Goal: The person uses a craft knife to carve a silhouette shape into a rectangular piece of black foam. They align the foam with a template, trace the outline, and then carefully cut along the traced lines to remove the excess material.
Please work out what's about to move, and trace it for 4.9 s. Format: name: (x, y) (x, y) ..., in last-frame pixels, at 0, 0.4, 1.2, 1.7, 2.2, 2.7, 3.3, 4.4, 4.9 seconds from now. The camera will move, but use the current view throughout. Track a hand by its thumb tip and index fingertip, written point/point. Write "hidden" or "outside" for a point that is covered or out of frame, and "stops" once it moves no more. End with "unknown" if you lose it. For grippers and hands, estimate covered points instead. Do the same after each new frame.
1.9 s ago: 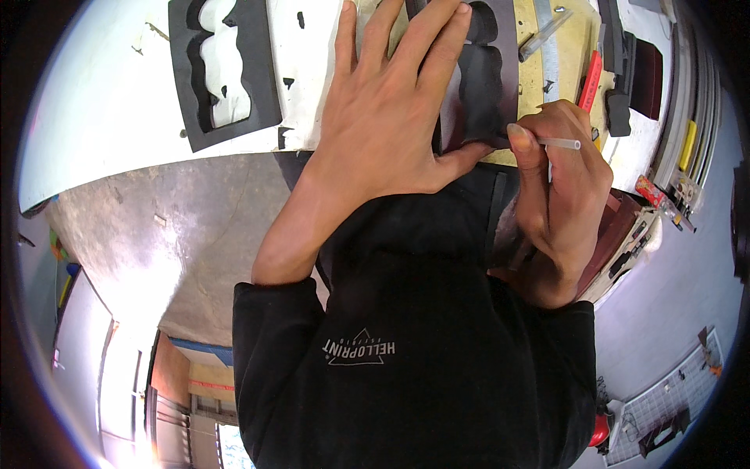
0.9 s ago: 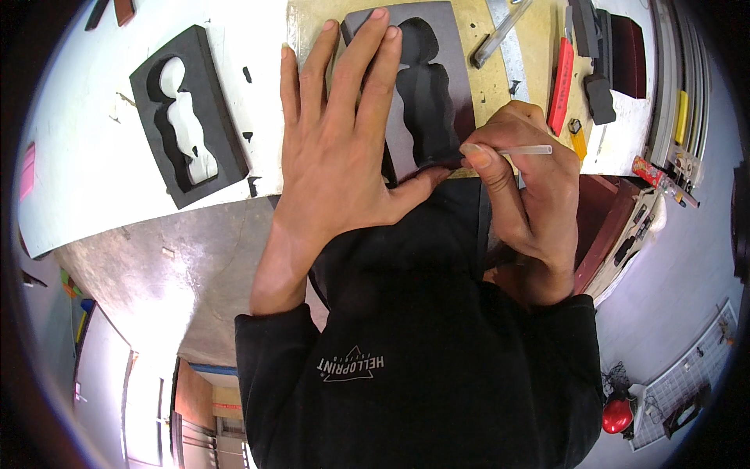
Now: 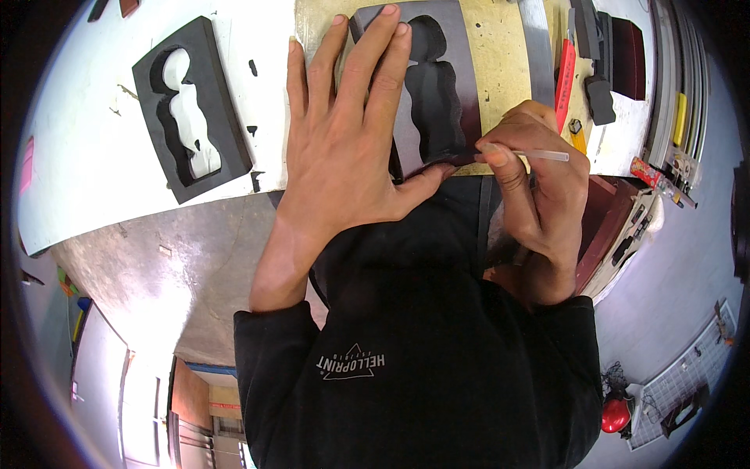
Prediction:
thin pen refill: (516, 154) (508, 168) (504, 86) (512, 87) (520, 98) (500, 122) (502, 115) (496, 112) (493, 113)
left hand: (434, 158)/(420, 24) (424, 160)/(405, 28) stops
right hand: (477, 147)/(487, 146) (469, 158)/(481, 156) (475, 75)/(469, 71) (485, 78)/(478, 74) (488, 83)/(485, 78) (470, 102)/(482, 95) (472, 96)/(482, 93) (459, 97)/(472, 89) (458, 100)/(469, 91)

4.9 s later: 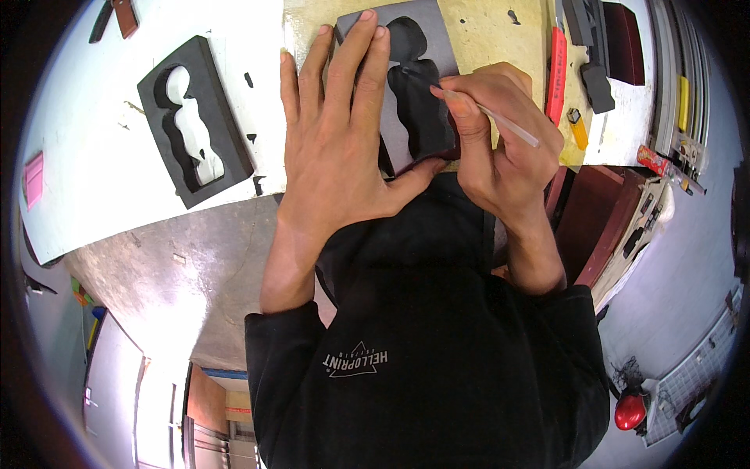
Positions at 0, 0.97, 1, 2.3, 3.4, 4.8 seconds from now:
thin pen refill: (476, 104) (471, 120) (470, 119) (484, 105) (473, 128) (543, 161)
right hand: (441, 95)/(450, 85) (438, 112)/(452, 97) (438, 111)/(451, 98) (445, 90)/(457, 85) (444, 115)/(457, 104) (487, 143)/(497, 126)

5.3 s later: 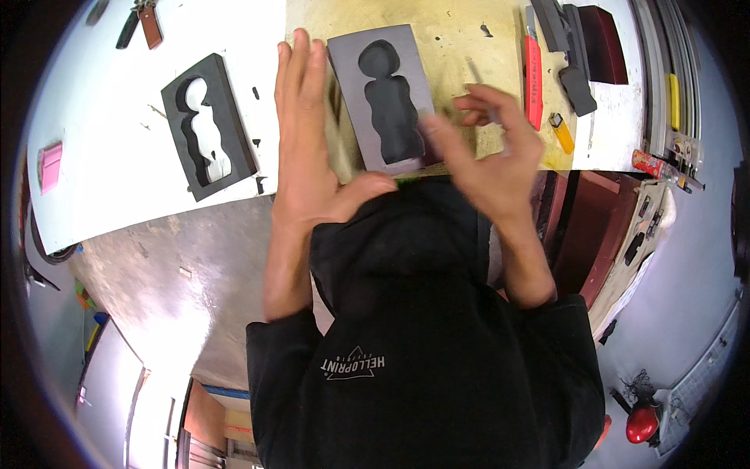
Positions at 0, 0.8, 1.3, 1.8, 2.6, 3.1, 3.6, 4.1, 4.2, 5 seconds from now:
black foam sheet: (389, 106) (389, 106) (391, 95) (727, 187) hidden hidden hidden hidden hidden hidden
thin pen refill: (485, 96) (491, 77) (476, 67) hidden hidden (473, 117) (662, 436) hidden hidden hidden
left hand: (405, 186)/(316, 42) (322, 99)/(293, 57) (363, 155)/(349, 122) (514, 352)/(567, 402) unknown
right hand: (443, 115)/(469, 91) (483, 73)/(474, 47) (448, 147)/(455, 117) (645, 259)/(690, 247) (461, 63)/(488, 59) (458, 93)/(455, 72) (656, 380)/(674, 366) unknown

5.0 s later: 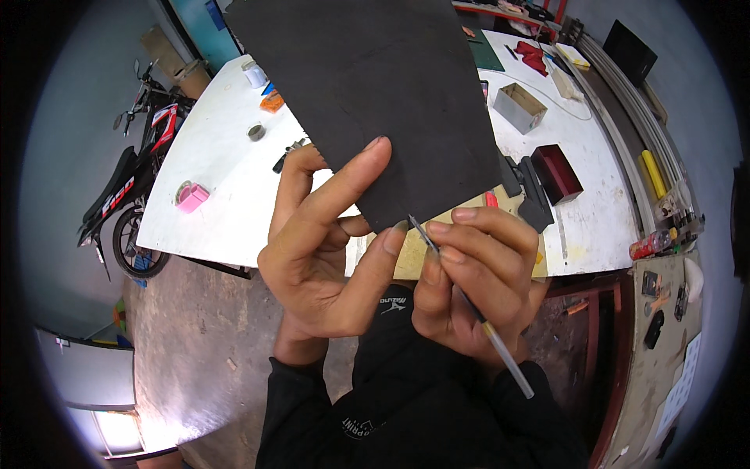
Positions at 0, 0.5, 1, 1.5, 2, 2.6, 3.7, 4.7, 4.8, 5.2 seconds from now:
black foam sheet: (375, 96) (384, 96) (385, 101) (377, 110) (376, 115) (389, 129) (379, 132) stops
thin pen refill: (473, 307) (486, 298) (527, 261) (525, 264) (542, 262) (582, 242) (564, 256) (555, 262) (560, 258) (555, 262)
left hand: (389, 225)/(371, 140) (390, 223)/(378, 142) (391, 222)/(379, 142) (386, 224)/(372, 145) (397, 232)/(370, 169) (417, 250)/(397, 189) (410, 259)/(381, 192) (409, 255)/(378, 185) stops
right hand: (427, 257)/(450, 244) (439, 250)/(466, 235) (458, 232)/(489, 218) (468, 229)/(497, 217) (478, 238)/(512, 219) (520, 207)/(553, 181) (490, 187)/(512, 164) (479, 196)/(495, 181) (478, 195)/(495, 180) (476, 199)/(493, 188)

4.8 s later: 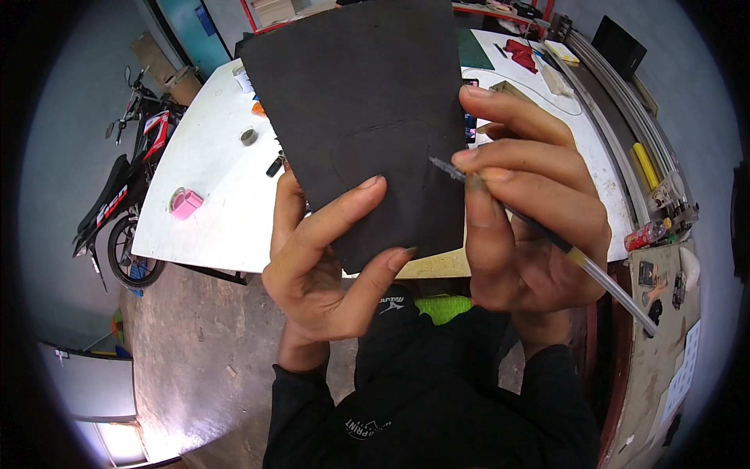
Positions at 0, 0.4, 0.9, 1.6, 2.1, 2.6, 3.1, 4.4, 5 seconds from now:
black foam sheet: (368, 127) (368, 126) (366, 127) (364, 127) (357, 128) (356, 129) (352, 131) (379, 136) (383, 139)
thin pen refill: (553, 237) (550, 241) (544, 236) (550, 240) (537, 244) (533, 255) (529, 263) (554, 222) (535, 201)
right hand: (472, 186)/(487, 169) (470, 190)/(486, 177) (467, 195)/(478, 179) (469, 200)/(473, 190) (458, 206)/(459, 202) (456, 220)/(461, 212) (457, 231)/(460, 222) (491, 191)/(508, 171) (465, 151)/(470, 134)

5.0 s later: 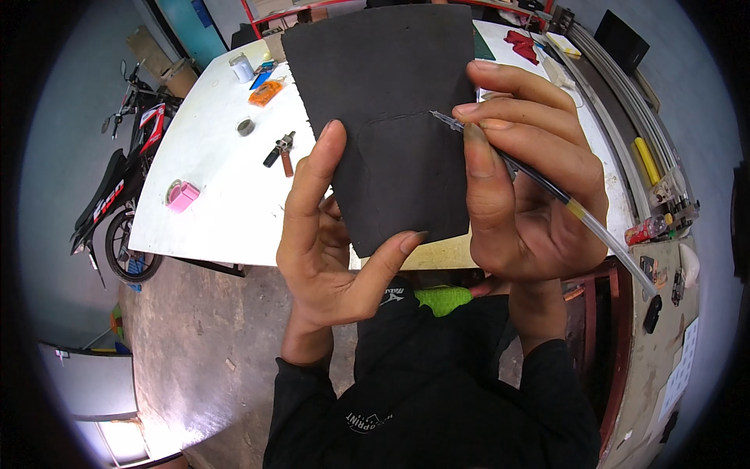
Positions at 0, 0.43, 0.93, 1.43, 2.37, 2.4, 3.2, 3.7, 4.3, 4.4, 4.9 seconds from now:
thin pen refill: (553, 191) (565, 198) (561, 199) (555, 195) (568, 205) (568, 203) (564, 196) (573, 203) (571, 196) stops
right hand: (478, 137)/(488, 119) (486, 146)/(498, 126) (486, 146)/(498, 127) (479, 140)/(491, 122) (488, 149)/(500, 132) (489, 148)/(500, 132) (493, 141)/(501, 126) (499, 149)/(512, 136) (498, 145)/(514, 129) stops

